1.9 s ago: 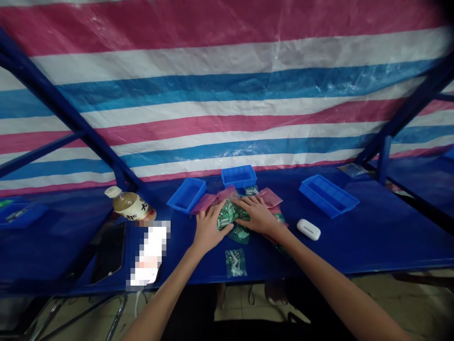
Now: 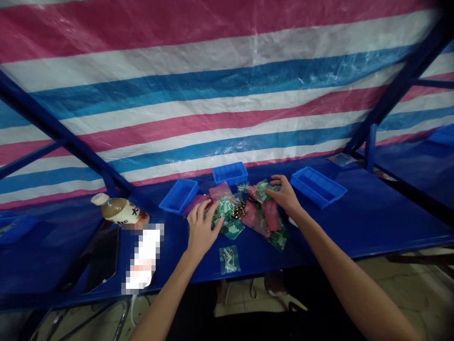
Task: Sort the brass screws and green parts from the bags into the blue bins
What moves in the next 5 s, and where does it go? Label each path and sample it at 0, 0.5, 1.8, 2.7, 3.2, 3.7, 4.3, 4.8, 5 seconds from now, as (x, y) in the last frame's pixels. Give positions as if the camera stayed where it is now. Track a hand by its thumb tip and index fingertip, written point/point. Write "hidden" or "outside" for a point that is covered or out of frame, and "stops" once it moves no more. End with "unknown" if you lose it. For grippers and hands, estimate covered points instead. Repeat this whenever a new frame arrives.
pink bag of screws: (195, 205) (195, 205) (195, 205) (202, 202) (206, 204) (203, 203) stops
heap of green and pink bags: (238, 212) (239, 214) (239, 213) (235, 217) (234, 218) (234, 219) (231, 220) (235, 219) (235, 219)
left hand: (220, 218)/(218, 204) (243, 249)/(247, 234) (232, 227)/(225, 206) (233, 232)/(225, 209) (234, 233)/(229, 211) (221, 222)/(220, 205) (216, 189)/(221, 189) (238, 211)/(235, 208) (237, 217)/(233, 219)
right hand: (267, 190)/(272, 178) (271, 189)/(274, 183) (258, 192)/(257, 189) (247, 203)/(241, 193) (240, 220)/(235, 202) (240, 212)/(237, 213) (239, 211)/(234, 212) (241, 204)/(241, 212) (247, 207)/(239, 214)

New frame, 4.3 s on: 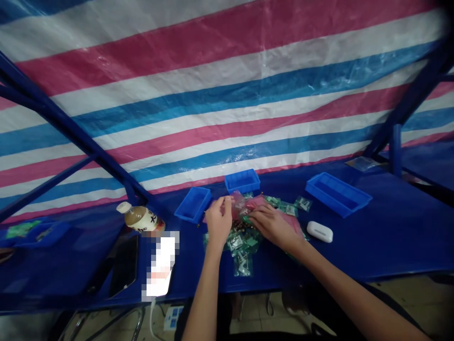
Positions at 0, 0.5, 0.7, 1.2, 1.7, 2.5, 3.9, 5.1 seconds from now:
long blue plastic bin: (338, 194) (338, 194) (338, 194) (338, 194) (338, 194) (304, 185) (293, 191) (293, 191)
small bag of green parts: hidden (248, 217) (251, 219) (250, 218) (287, 191) stops
small bag of green parts: hidden hidden hidden hidden hidden hidden (252, 220) (252, 230)
left hand: (230, 197)/(234, 197) (252, 220)/(250, 217) (252, 226)/(248, 228) (241, 221)/(244, 219) (241, 218)/(243, 217) (245, 220)/(247, 220) (248, 219)/(248, 220) (249, 219)/(240, 212)
right hand: (253, 219)/(248, 220) (256, 213)/(256, 221) (262, 216)/(254, 223) (260, 214)/(257, 216) (305, 186)/(304, 182) (287, 192)/(280, 190) (259, 216)/(260, 225) (257, 227)/(252, 234)

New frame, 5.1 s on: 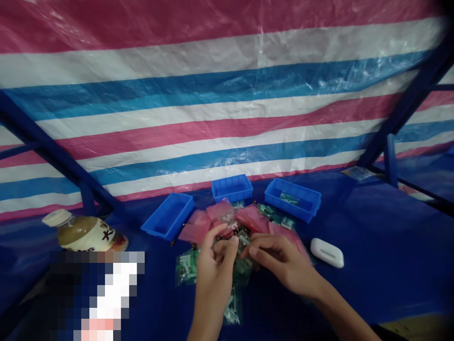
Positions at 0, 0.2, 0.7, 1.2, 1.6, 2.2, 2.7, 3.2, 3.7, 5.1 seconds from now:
small bag of green parts: (243, 252) (278, 200) (294, 200) stops
pink bag of screws: (252, 219) (252, 219) (251, 217) (250, 219) (244, 227) (242, 242) (244, 244) (254, 250) (239, 253) hidden
left hand: (239, 236)/(227, 226) (231, 231)/(225, 226) (231, 234)/(227, 230) (226, 235)/(225, 230) (235, 236)/(230, 229) (241, 239)/(238, 237) (245, 241)/(244, 236) (253, 244)/(250, 242) (234, 238)/(233, 237) unknown
right hand: (250, 250)/(243, 259) (282, 210)/(275, 204) (259, 235)/(254, 236) (265, 229)/(254, 224) (261, 231)/(256, 214) (257, 238)/(257, 246) (260, 234)/(254, 237) (264, 232)/(261, 237) (254, 259)/(258, 265) (272, 231)/(263, 239)

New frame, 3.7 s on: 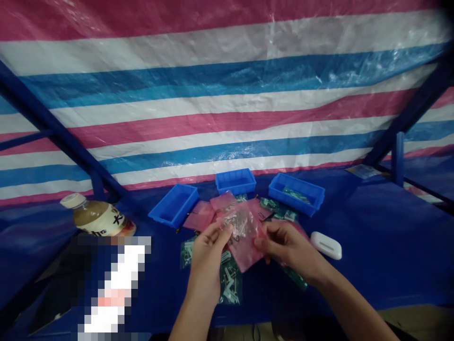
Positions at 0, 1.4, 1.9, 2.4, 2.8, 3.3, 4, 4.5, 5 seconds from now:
pink bag of screws: (242, 237) hidden (182, 204) (181, 206) (188, 204) stops
pink bag of screws: (199, 216) (199, 216) (199, 216) (199, 216) (199, 216) (199, 216) (205, 215) (248, 230) (249, 221)
right hand: (255, 245)/(259, 251) (273, 220)/(264, 228) (280, 215)/(272, 226) (281, 213)/(275, 225) (281, 214)/(275, 226) (280, 216)/(278, 230) (282, 214)/(279, 228) (270, 231)/(268, 227) (272, 237)/(270, 238)

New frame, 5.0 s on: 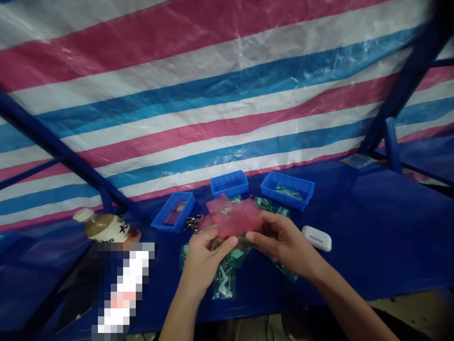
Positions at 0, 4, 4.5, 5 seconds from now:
pink bag of screws: (234, 222) (177, 213) (174, 213) (174, 213)
left hand: (234, 239)/(239, 234) (179, 218)/(178, 222) (190, 217)/(185, 220) (191, 210)/(183, 210)

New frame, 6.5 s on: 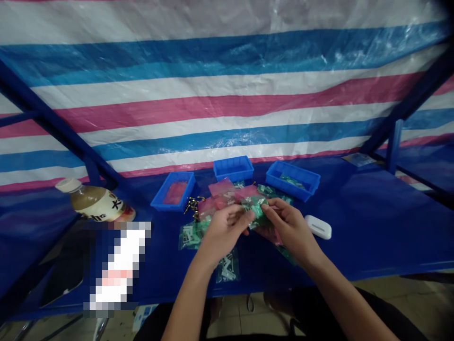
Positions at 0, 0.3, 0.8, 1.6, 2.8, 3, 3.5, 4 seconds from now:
small bag of green parts: (255, 210) (254, 210) (250, 212) (292, 180) stops
left hand: (251, 211)/(253, 216) (253, 215)/(254, 210) (248, 211)/(247, 202) (239, 205)/(235, 199) (232, 208)/(235, 208) (233, 210)/(236, 209) (236, 210)/(239, 210) (249, 217)/(250, 209)
right hand: (263, 205)/(262, 211) (264, 205)/(258, 206) (264, 209)/(252, 206) (286, 189)/(284, 181) (249, 222)/(247, 221) (250, 223)/(247, 222) (248, 218)/(243, 215) (253, 211)/(248, 212)

